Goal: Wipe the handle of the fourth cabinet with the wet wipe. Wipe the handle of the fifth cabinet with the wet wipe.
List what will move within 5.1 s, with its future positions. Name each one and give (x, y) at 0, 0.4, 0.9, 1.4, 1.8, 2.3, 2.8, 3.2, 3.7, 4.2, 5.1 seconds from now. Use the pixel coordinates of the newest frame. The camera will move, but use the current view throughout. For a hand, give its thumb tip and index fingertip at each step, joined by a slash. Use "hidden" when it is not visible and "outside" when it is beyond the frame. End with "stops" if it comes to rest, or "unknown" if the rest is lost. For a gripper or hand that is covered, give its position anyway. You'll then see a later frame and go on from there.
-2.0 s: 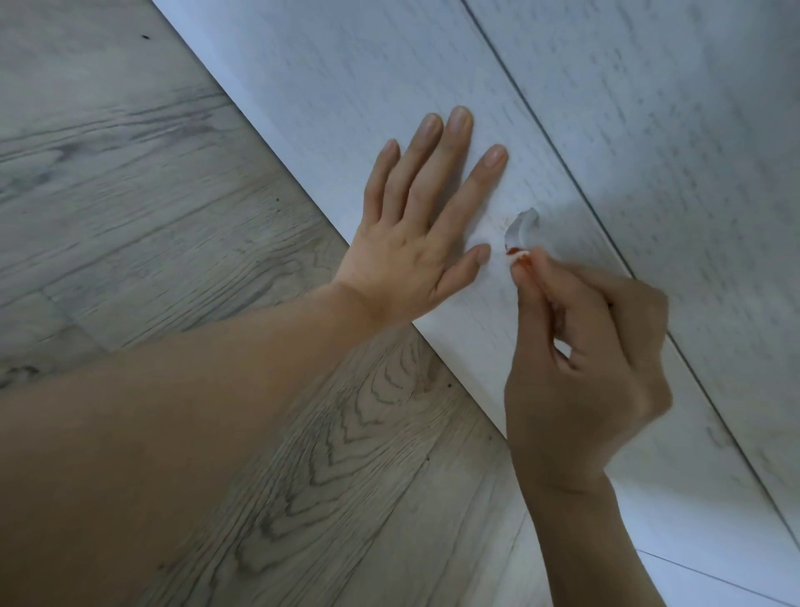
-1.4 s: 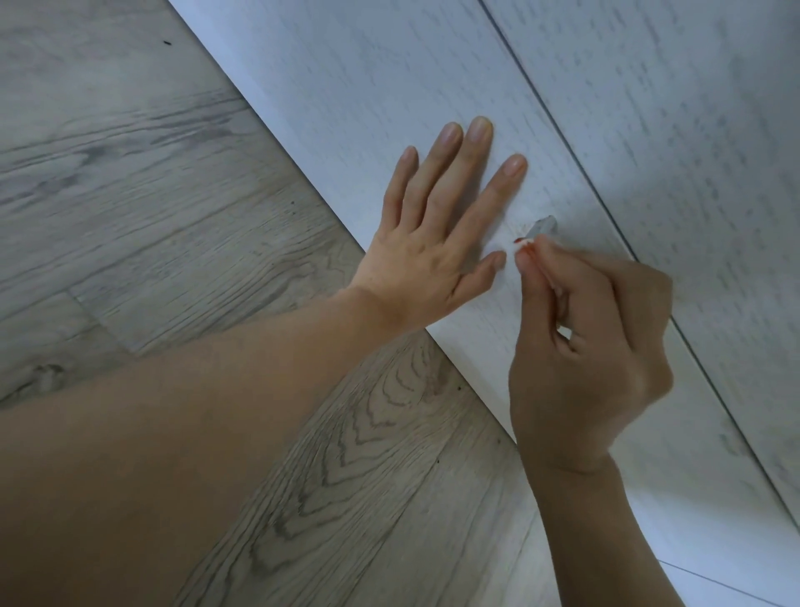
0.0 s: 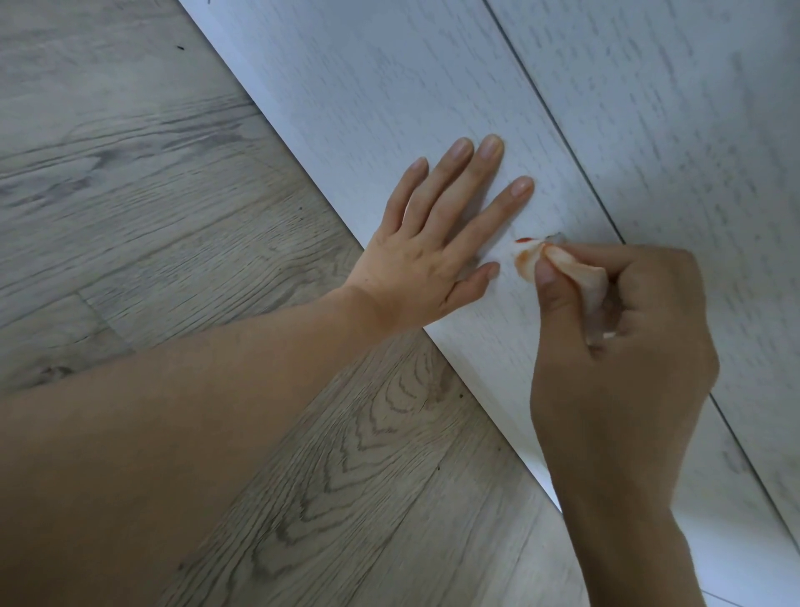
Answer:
orange-stained white wet wipe: (559, 263) (538, 253) (529, 267) (535, 237) (556, 270) (621, 365) (585, 305) (656, 115) hidden hidden hidden
left hand: (496, 251)/(516, 170) (494, 250)/(507, 171) (492, 252)/(507, 172) (491, 248)/(500, 169) (489, 247)/(484, 159) (494, 250)/(478, 155) (477, 248)/(478, 150) (424, 181)/(443, 26) unknown
right hand: (548, 257)/(553, 257) (566, 258)/(572, 238) (547, 275)/(566, 253) (557, 245)/(564, 228) (566, 291)/(581, 273) (622, 387)/(650, 373) (590, 324)/(606, 304) (657, 105)/(656, 56) unknown

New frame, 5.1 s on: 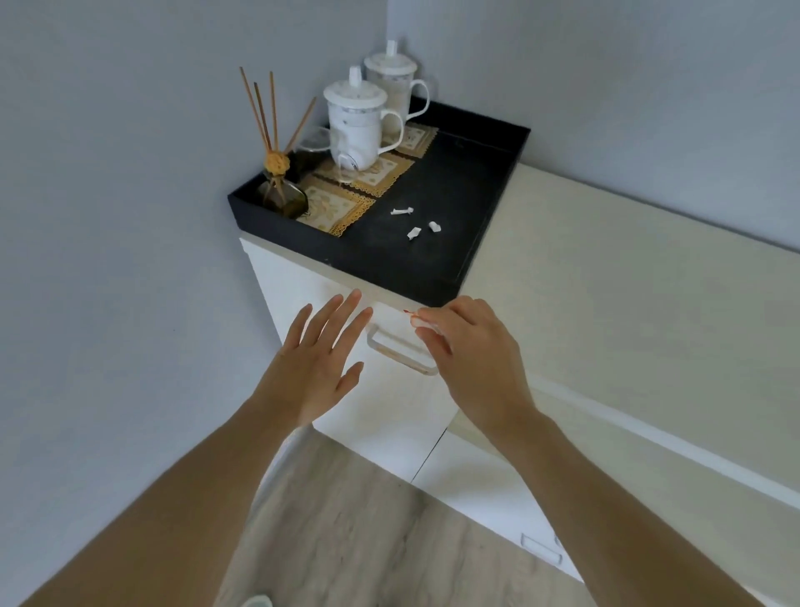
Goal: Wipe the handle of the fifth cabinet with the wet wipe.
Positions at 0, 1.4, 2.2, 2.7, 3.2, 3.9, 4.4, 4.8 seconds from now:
orange-stained white wet wipe: (420, 322) (436, 376) (431, 375) (422, 364) (415, 356) (419, 385) (415, 365) (410, 352)
left hand: (361, 365)/(360, 314) (363, 330)/(356, 303) (368, 331)/(358, 304) stops
right hand: (418, 330)/(423, 315) (437, 383)/(441, 376) (435, 382)/(438, 381) (423, 370)/(424, 370) (419, 367)/(421, 364) (412, 360)/(408, 380) (409, 369)/(429, 353) (418, 367)/(421, 358)

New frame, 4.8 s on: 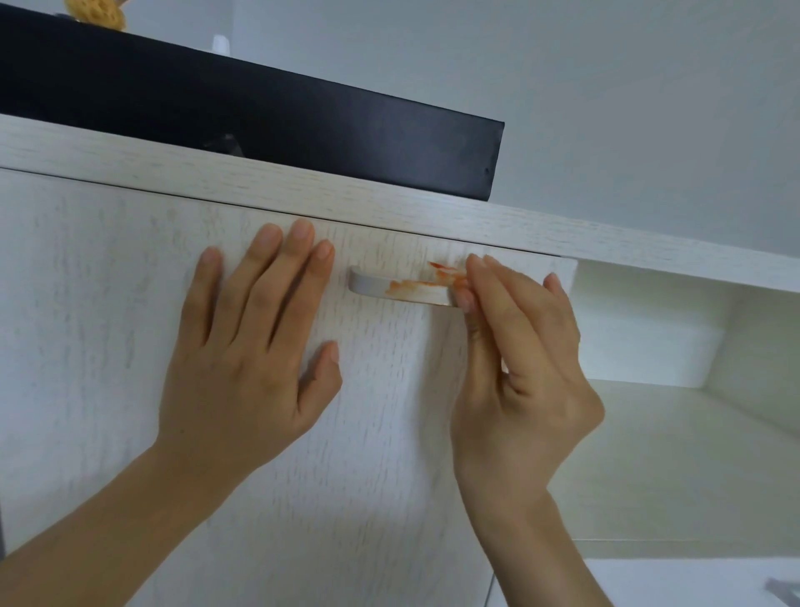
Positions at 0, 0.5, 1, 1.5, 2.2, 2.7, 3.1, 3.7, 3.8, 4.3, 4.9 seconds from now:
orange-stained white wet wipe: (455, 278) (430, 279) (415, 278) (405, 284) (369, 267) (365, 262) (379, 259) (395, 256) (355, 250) (402, 272) (499, 285)
left hand: (328, 323)/(311, 235) (326, 323)/(311, 235) (328, 324)/(311, 235) (324, 324)/(310, 236) (324, 325)/(311, 238) (321, 323)/(308, 236) (311, 316)/(283, 229) (314, 317)/(275, 224) (315, 315)/(276, 226) (295, 324)/(271, 232) (298, 322)/(273, 232)
right hand: (484, 297)/(486, 272) (457, 297)/(457, 272) (440, 281)/(433, 261) (435, 298)/(438, 269) (404, 290)/(393, 268) (394, 285)/(393, 260) (405, 279)/(394, 266) (409, 281)/(408, 276) (366, 269)/(363, 271) (424, 281)/(416, 279) (512, 278)/(509, 271)

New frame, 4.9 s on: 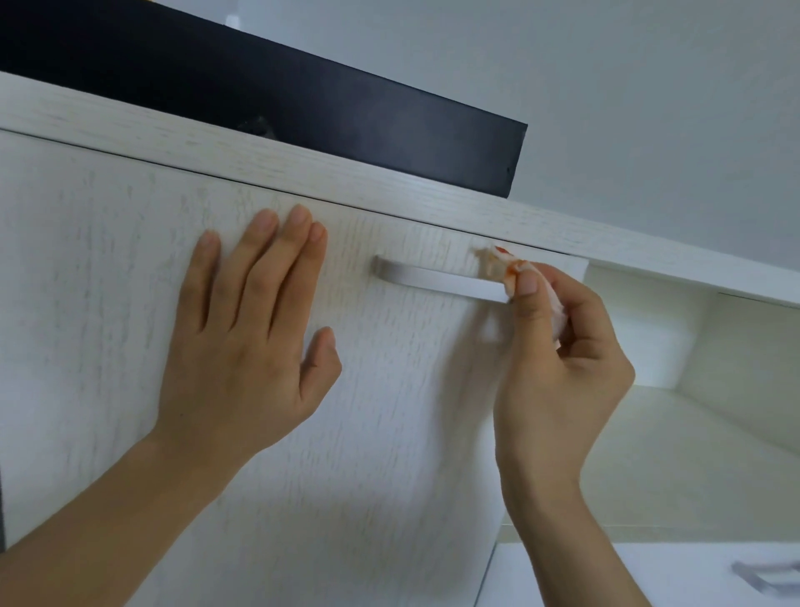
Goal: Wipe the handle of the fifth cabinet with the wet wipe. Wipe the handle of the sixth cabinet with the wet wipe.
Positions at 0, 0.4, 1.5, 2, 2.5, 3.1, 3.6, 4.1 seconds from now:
orange-stained white wet wipe: (520, 278) (502, 206) outside outside hidden hidden hidden hidden
left hand: (318, 307)/(301, 217) (318, 317)/(290, 229) outside unknown
right hand: (532, 272)/(530, 265) (519, 213)/(510, 202) outside outside unknown

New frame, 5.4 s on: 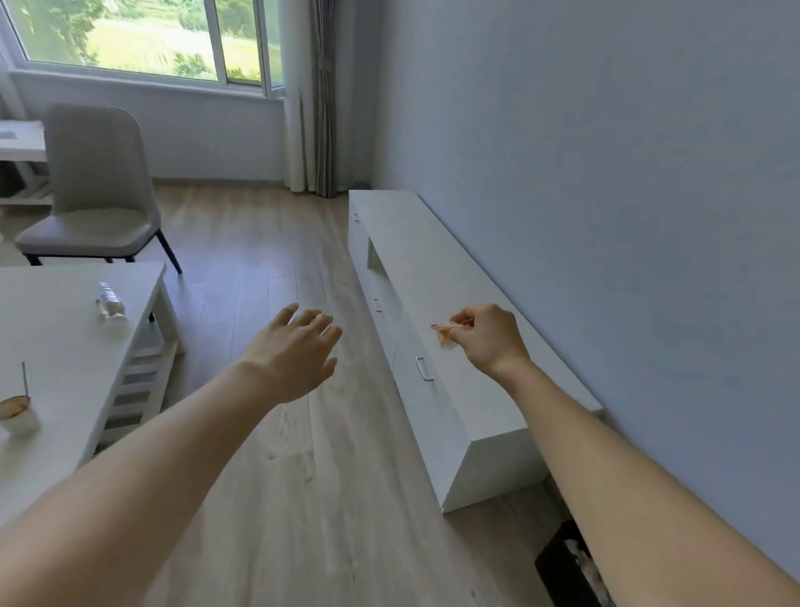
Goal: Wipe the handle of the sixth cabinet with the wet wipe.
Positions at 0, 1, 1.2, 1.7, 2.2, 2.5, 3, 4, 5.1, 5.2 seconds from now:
orange-stained white wet wipe: (448, 333) (420, 322) (421, 336) (422, 375) stops
left hand: (341, 351)/(342, 319) (378, 300)/(390, 292) (391, 315)/(404, 305) (418, 356)/(421, 340) stops
right hand: (445, 327)/(450, 326) (421, 320)/(419, 322) (424, 336)/(420, 336) (425, 375)/(421, 372) (428, 382)/(429, 379) (424, 380)/(427, 379) stops

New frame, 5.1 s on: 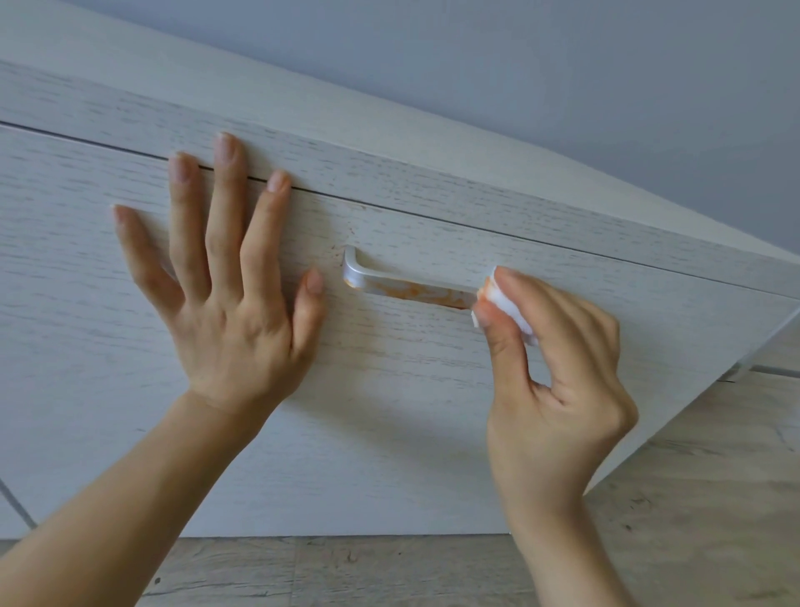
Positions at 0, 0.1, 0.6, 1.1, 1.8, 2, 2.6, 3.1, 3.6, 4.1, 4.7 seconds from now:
orange-stained white wet wipe: (500, 304) (495, 307) (482, 302) (468, 294) (437, 288) (429, 288) (415, 284) (398, 282) (369, 269) (432, 279) (434, 281)
left hand: (302, 254)/(266, 168) (303, 256)/(262, 169) (316, 288)/(288, 206) (315, 290)/(287, 207) (315, 288)/(287, 207) (318, 290)/(290, 207) (317, 293)/(290, 206) (316, 293)/(287, 205) (318, 291)/(288, 206) (315, 293)/(287, 207) (316, 302)/(290, 214)
right hand: (497, 302)/(512, 281) (490, 310)/(512, 287) (472, 300)/(488, 280) (454, 291)/(472, 265) (427, 286)/(435, 268) (425, 286)/(431, 270) (400, 276)/(406, 264) (382, 274)/(395, 259) (359, 266)/(370, 249) (416, 275)/(431, 255) (415, 269)/(430, 252)

